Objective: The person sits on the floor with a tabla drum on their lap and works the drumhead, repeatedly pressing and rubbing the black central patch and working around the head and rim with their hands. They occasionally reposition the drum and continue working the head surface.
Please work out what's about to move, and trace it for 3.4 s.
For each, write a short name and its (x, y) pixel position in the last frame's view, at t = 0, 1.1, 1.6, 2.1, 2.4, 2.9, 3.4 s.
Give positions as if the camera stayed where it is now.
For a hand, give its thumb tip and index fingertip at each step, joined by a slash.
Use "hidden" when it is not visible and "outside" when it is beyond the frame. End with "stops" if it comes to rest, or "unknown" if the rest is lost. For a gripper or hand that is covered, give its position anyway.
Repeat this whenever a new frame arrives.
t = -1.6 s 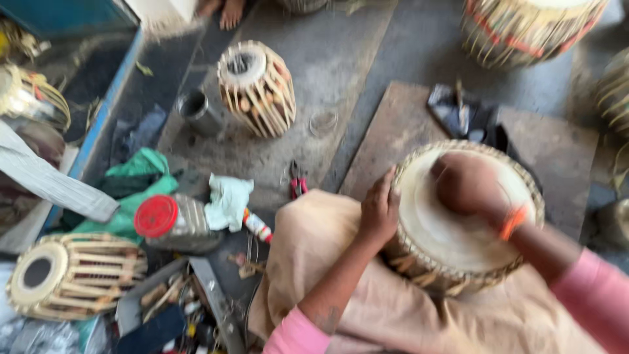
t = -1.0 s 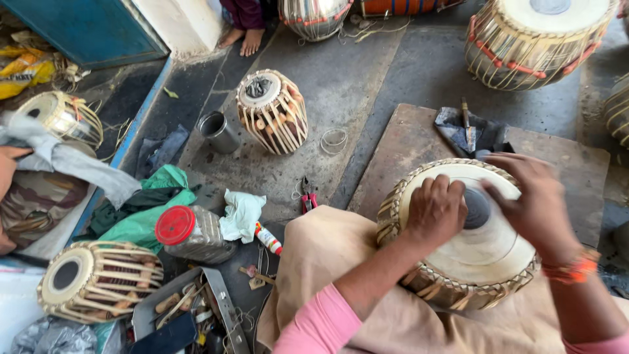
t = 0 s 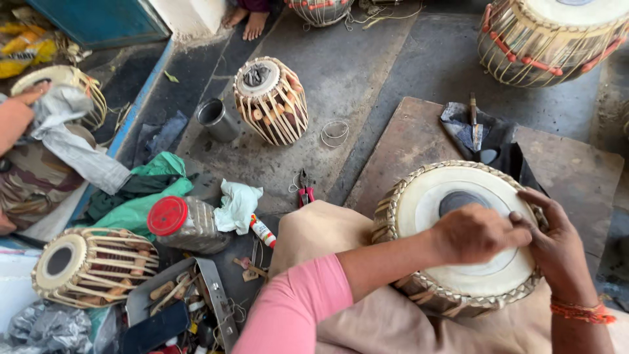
left hand: (476, 165)/(475, 167) (503, 202)/(495, 204) (484, 174)/(475, 176) (496, 196)/(492, 195) (488, 185)/(485, 183) (521, 236)/(505, 235) (506, 176)/(497, 176)
right hand: (513, 214)/(520, 193) (529, 215)/(523, 200) (528, 213)/(523, 199) (529, 213)/(523, 199) (529, 214)/(524, 199) (533, 215)/(524, 202) (536, 213)/(531, 193)

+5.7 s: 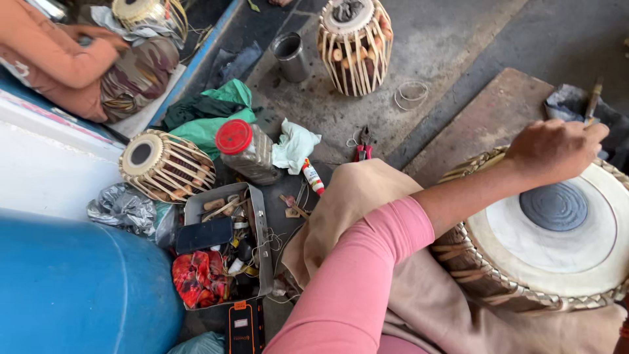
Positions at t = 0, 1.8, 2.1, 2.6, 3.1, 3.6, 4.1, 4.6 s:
left hand: (608, 159)/(597, 163) outside outside (521, 164)/(537, 160) (523, 156)/(540, 161) (526, 162)/(537, 158) stops

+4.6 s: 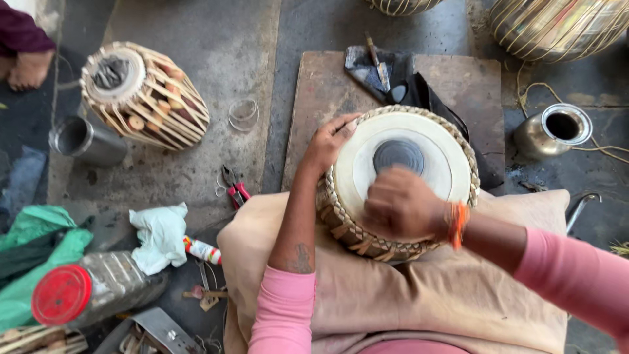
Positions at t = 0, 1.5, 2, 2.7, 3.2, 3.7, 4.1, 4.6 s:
tabla drum with cream head, black patch and braided rim: (398, 183) (400, 184) (400, 185) (402, 183) (408, 175) (395, 183) (405, 176) (393, 181)
left hand: (354, 125)/(360, 116) (351, 125)/(359, 120) (351, 120)/(360, 114) (351, 125)/(360, 116) (359, 121)/(365, 110) (365, 109)/(371, 101) (341, 115)/(327, 92) (339, 129)/(345, 116)
right hand: (397, 146)/(400, 141) (348, 165)/(359, 159) (356, 140)/(358, 131) (361, 135)/(366, 129) (361, 165)/(360, 154) (354, 149)/(367, 154) (361, 155)/(376, 153) (345, 157)/(343, 150)

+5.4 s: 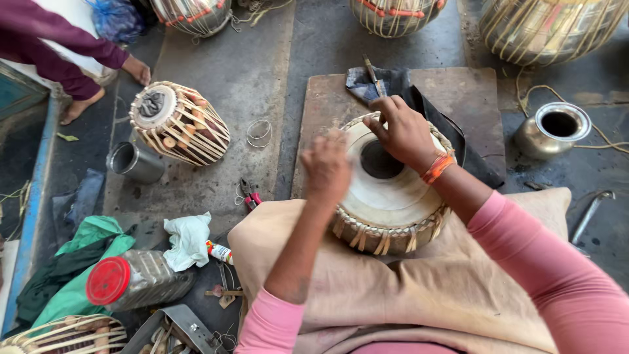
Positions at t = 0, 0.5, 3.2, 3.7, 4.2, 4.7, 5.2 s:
tabla drum with cream head, black patch and braided rim: (390, 183) (386, 184) hidden (398, 179) (385, 188) (374, 189) (376, 189)
left hand: (357, 157)/(347, 135) (402, 140)/(402, 135) (414, 132)/(410, 130) (396, 118)/(393, 119) (433, 165)/(424, 153) (406, 137)/(400, 137) (407, 139)/(400, 131)
right hand: (364, 131)/(367, 115) (426, 139)/(432, 121) unknown

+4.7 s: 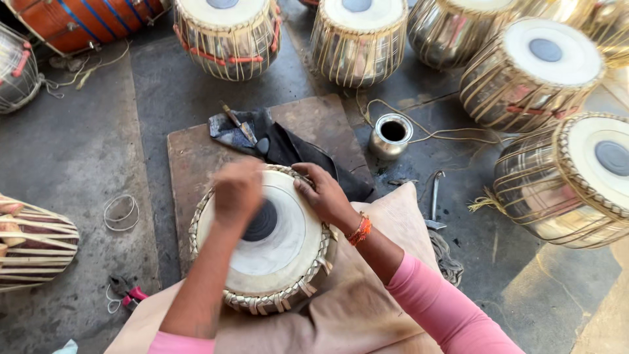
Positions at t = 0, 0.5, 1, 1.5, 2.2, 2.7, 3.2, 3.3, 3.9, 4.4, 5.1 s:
tabla drum with cream head, black patch and braided rim: (261, 239) (264, 237) (266, 236) (267, 234) (270, 236) (275, 234) (273, 235) (274, 234) stops
small dark polishing stone: hidden hidden hidden hidden (256, 207) (246, 194) (237, 183) (230, 237) (248, 170) (246, 203) (255, 178)
left hand: (276, 177)/(271, 179) (277, 180)/(268, 174) (285, 184)/(275, 181) (286, 180)/(277, 181) (248, 183)/(227, 156) (215, 202)/(221, 187) (214, 203)/(219, 189) (213, 203)/(218, 189) (210, 200)/(213, 186) outside (197, 241)/(178, 227)
right hand: (296, 183)/(296, 167) (299, 179)/(299, 164) (301, 176)/(300, 164) (301, 175)/(300, 162) (251, 212)/(251, 186) (226, 193)/(236, 186) (226, 189)/(234, 182) (220, 211)/(222, 201) (238, 189)/(242, 185) (227, 202)/(243, 197) (228, 213)/(238, 206)

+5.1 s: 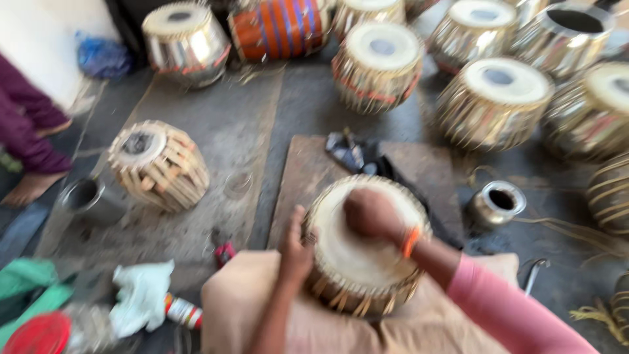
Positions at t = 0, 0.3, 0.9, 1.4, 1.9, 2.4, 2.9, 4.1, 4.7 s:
small dark polishing stone: (366, 193) (371, 187) (340, 240) hidden hidden hidden hidden hidden hidden
left hand: (295, 227)/(284, 211) (307, 228)/(298, 208) (306, 227)/(300, 208) (365, 217)/(360, 206) (374, 189)/(370, 193) (370, 196)/(362, 188) (379, 199)/(372, 196) (371, 176)/(366, 176) (378, 195)/(373, 198)
right hand: (341, 211)/(350, 209) (359, 200)/(361, 201) (339, 230)/(351, 225) (371, 198)/(372, 177) (394, 213)/(399, 192) (396, 213)/(399, 193) (399, 215)/(405, 194) (350, 253)/(357, 244) (359, 245)/(356, 231)

